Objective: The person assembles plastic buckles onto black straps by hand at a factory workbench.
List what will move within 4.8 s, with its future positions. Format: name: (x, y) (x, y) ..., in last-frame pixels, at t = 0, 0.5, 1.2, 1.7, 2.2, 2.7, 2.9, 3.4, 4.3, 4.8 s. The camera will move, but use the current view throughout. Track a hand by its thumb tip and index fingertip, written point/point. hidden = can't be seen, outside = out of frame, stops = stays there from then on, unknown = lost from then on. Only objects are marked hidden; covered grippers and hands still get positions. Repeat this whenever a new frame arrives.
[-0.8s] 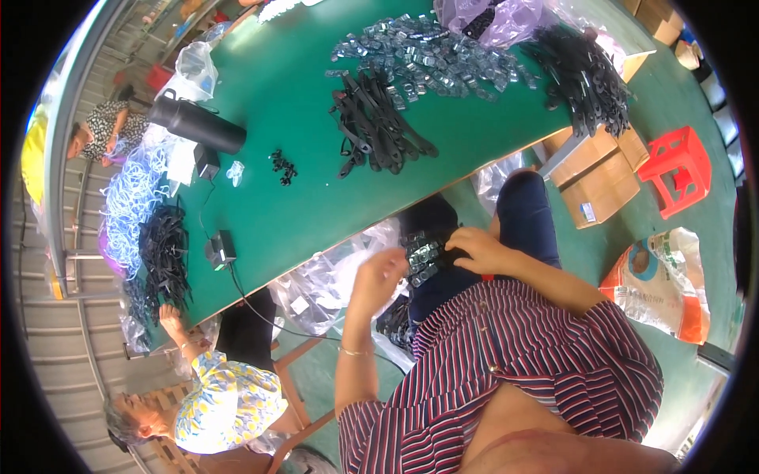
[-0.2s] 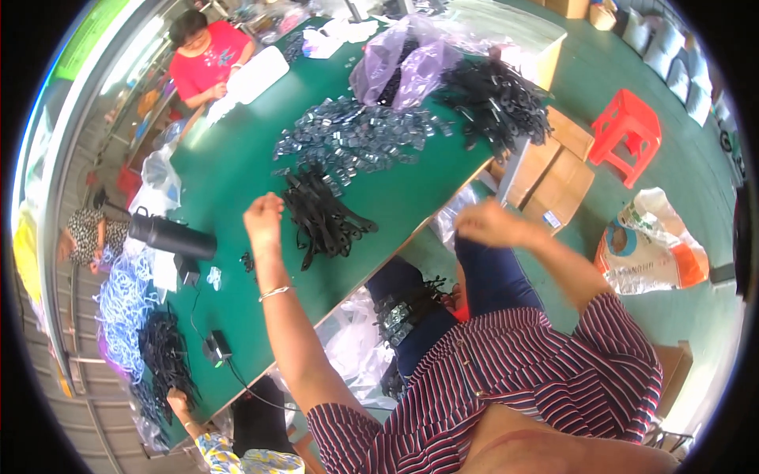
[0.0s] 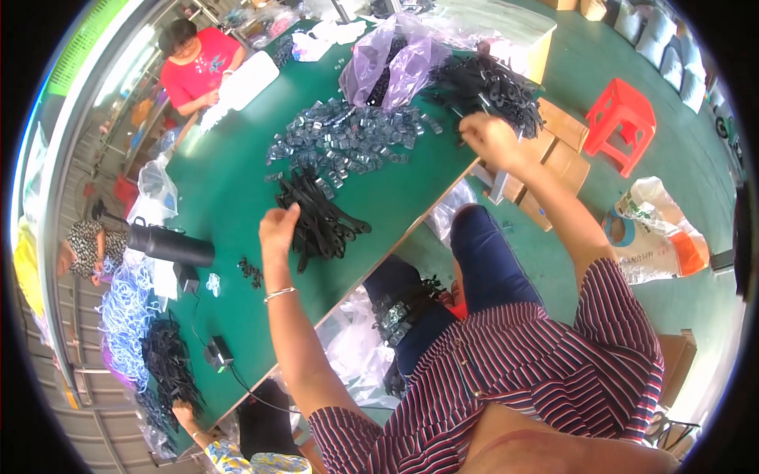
black strap: hidden hidden (411, 222) (425, 213) (435, 232) (424, 264) (420, 273) (434, 269) (435, 273) (438, 282)
translucent gray plastic buckle: hidden hidden hidden hidden (354, 192) (403, 274) (398, 278) (417, 280) (416, 288) (421, 297)
left hand: (292, 208)/(282, 210) (299, 224)/(290, 221) (317, 224)/(311, 213) (336, 185)/(325, 186) (346, 202)/(350, 199) (384, 270)/(405, 268) (378, 275)/(399, 276) (396, 277)/(407, 274) (406, 289)/(411, 284) (414, 301)/(413, 301)
right hand: (468, 137)/(467, 132) (443, 99)/(447, 94) (388, 173)/(374, 193) (409, 191)/(396, 196) (424, 210)/(407, 218) (429, 264)/(415, 257) (430, 275)/(417, 264) (426, 275)/(419, 264) (428, 289)/(420, 275) (429, 301)/(421, 287)

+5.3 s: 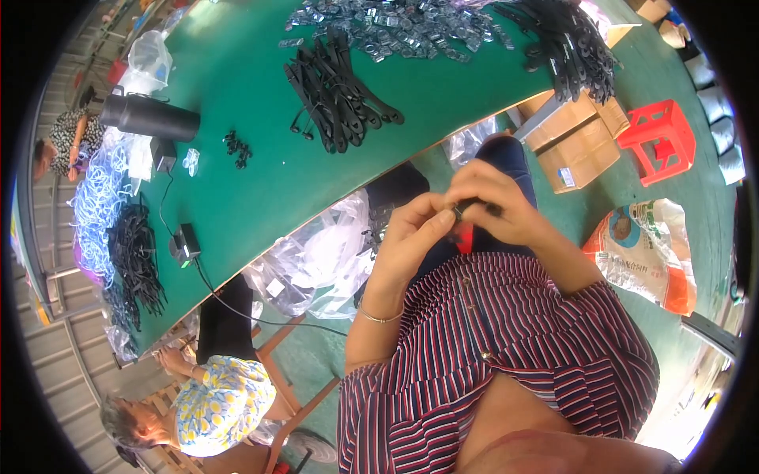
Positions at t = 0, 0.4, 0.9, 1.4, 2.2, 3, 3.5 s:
black strap: (474, 206) (467, 210) (480, 208) (454, 202) (454, 192) (463, 202) (461, 208)
translucent gray plastic buckle: hidden hidden hidden (380, 191) (432, 193) (438, 205) (446, 204)
left hand: (449, 213)/(453, 216) (458, 219)/(446, 213) (438, 218)/(450, 225) (387, 192)/(400, 190) (414, 190)/(433, 206) (416, 196)/(437, 218) (441, 213)/(444, 212)
right hand: (459, 218)/(453, 202) (456, 204)/(466, 211) (468, 209)/(473, 225) (448, 205)/(456, 220) (462, 196)/(455, 186) (454, 212)/(447, 198) (479, 198)/(474, 208)

